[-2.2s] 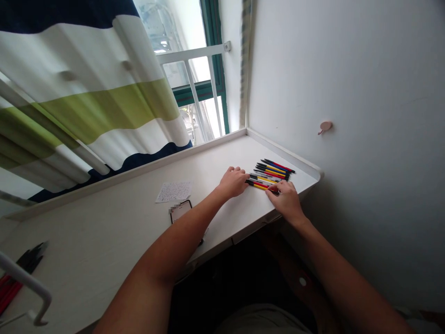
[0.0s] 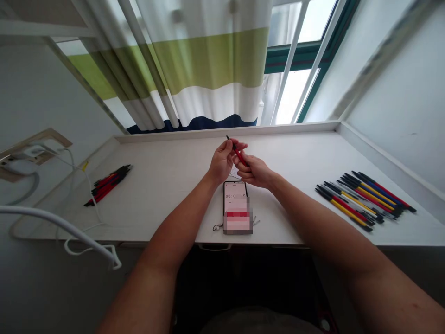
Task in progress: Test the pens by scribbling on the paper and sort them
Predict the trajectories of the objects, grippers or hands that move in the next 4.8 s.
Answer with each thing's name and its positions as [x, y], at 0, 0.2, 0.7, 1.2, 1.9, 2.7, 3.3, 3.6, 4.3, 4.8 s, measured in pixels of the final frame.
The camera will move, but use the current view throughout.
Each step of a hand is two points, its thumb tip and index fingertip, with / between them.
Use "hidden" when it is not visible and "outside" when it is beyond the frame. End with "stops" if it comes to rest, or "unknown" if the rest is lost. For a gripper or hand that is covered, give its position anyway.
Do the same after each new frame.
red pen with black ends: [238, 154] [240, 155] [236, 155] [238, 154] [250, 156] [252, 161] [252, 162] [256, 162] [261, 161] [261, 161]
black pen tip section: [229, 141] [229, 142] [226, 143] [225, 144] [221, 146] [219, 153] [223, 163] stops
thin pen refill: hidden hidden hidden hidden [237, 151] [237, 157] [238, 163] [241, 166] [239, 167] [237, 167]
left hand: [230, 137]/[237, 141] [231, 138]/[236, 145] [229, 140]/[233, 146] [229, 142]/[233, 145] [225, 142]/[225, 146] [224, 152]/[219, 151] [229, 166]/[230, 166] [227, 167]/[229, 166] [204, 144]/[210, 149] [226, 164]/[227, 165]
right hand: [239, 147]/[237, 162] [233, 154]/[237, 161] [234, 155]/[239, 160] [238, 153]/[239, 160] [244, 158]/[243, 154] [248, 160]/[242, 159] [247, 163]/[241, 164] [247, 164]/[244, 166] [269, 144]/[267, 144] [243, 166]/[242, 167]

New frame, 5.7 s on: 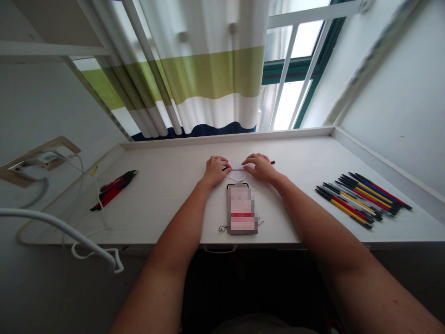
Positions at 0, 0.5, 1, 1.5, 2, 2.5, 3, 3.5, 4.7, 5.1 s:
red pen with black ends: [262, 165] [258, 168] [253, 170] [251, 169] [252, 166] [251, 166] [250, 166] [241, 165] stops
left hand: [231, 170]/[231, 171] [230, 169]/[231, 170] [231, 169]/[232, 170] [226, 166]/[224, 166] [226, 168]/[226, 168] [228, 167]/[229, 167] [227, 167]/[229, 167] [233, 166]/[235, 165] stops
right hand: [246, 167]/[243, 167] [255, 167]/[253, 170] [249, 172]/[248, 173] [247, 168]/[245, 170] [250, 166]/[246, 168] [249, 166]/[245, 168] [249, 166]/[245, 167] [243, 165]/[239, 167] [242, 165]/[244, 168] [244, 163]/[245, 169]

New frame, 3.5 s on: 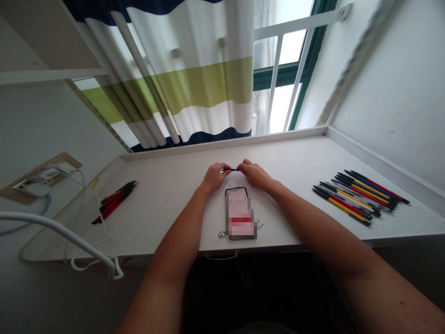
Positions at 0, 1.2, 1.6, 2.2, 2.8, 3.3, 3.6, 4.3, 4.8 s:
red pen with black ends: [238, 170] [239, 170] [238, 170] [240, 172] [264, 156] [267, 157] [266, 158] [265, 158] [252, 162]
black pen tip section: [228, 170] [228, 169] [228, 170] [230, 172] [250, 169] [251, 168] [251, 168] [251, 167] [240, 164]
right hand: [240, 170]/[237, 172] [238, 170]/[241, 173] [240, 168]/[242, 173] [241, 169]/[244, 175] [274, 138]/[259, 156] [271, 139]/[254, 152] [278, 137]/[255, 148] [278, 138]/[258, 144] [251, 149]/[250, 162]

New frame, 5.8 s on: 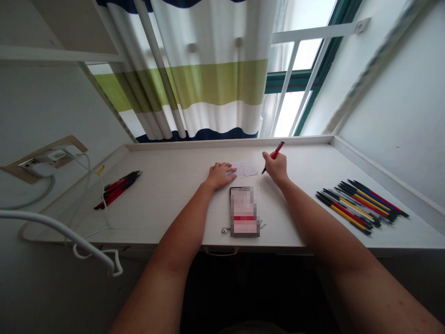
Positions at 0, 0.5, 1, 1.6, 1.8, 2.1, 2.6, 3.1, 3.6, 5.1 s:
red pen with black ends: [274, 156] [265, 158] [254, 161] [340, 219] [348, 218] [348, 209] [354, 217] stops
red pen with black ends: hidden hidden hidden hidden hidden hidden hidden [114, 194] [154, 194] [247, 167]
red pen with black ends: hidden hidden hidden hidden hidden hidden hidden hidden [132, 197] [157, 192]
black pen tip section: [265, 170] [252, 166] [240, 169] hidden hidden hidden hidden hidden hidden hidden
left hand: [236, 175]/[236, 170] [248, 170]/[250, 167] [243, 168]/[245, 169] [316, 203]/[313, 206] [324, 201]/[322, 205] [331, 197]/[327, 201] [222, 167]/[228, 163] [108, 205]/[114, 202] [154, 196]/[157, 193] [239, 150]/[242, 155]
right hand: [262, 154]/[265, 158] [263, 146]/[272, 144] [256, 155]/[258, 155] [348, 230]/[338, 223] [356, 225]/[346, 225] [354, 216]/[344, 216] [244, 184]/[241, 185] [121, 204]/[119, 198] [148, 194]/[154, 198] [243, 163]/[247, 169]

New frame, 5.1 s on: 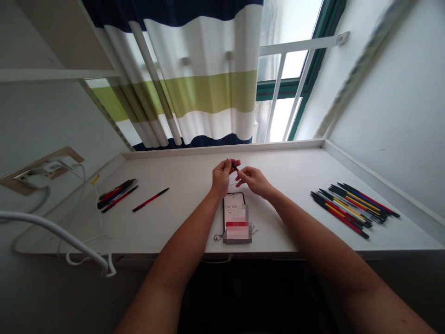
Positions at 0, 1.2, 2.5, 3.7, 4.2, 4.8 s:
red pen with black ends: [239, 173] [256, 170] [259, 175] stops
black pen tip section: [232, 164] [224, 169] [223, 176] hidden hidden hidden
thin pen refill: hidden [243, 170] [236, 178] stops
left hand: [230, 157]/[234, 162] [221, 169]/[221, 169] [221, 171]/[222, 169] [225, 173]/[227, 174] [229, 175]/[230, 176] [229, 175]/[230, 176]
right hand: [235, 170]/[239, 175] [253, 170]/[249, 171] [244, 174]/[240, 174] [244, 174]/[242, 176] [242, 175]/[240, 177] [254, 176]/[252, 178]

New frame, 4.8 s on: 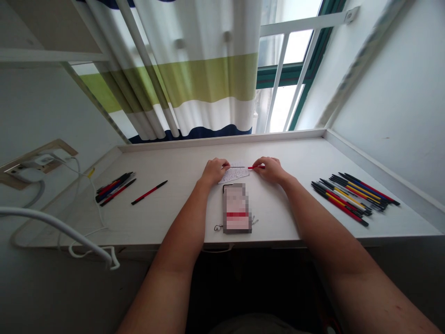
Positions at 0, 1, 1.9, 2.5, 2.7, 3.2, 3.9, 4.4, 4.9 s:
thin pen refill: [237, 167] [236, 164] [236, 163] [240, 160] [243, 157] [236, 164] stops
left hand: [228, 166]/[229, 167] [226, 165]/[228, 166] [226, 164]/[227, 165] [224, 163]/[224, 161] [219, 174]/[217, 171] [226, 168]/[228, 167] stops

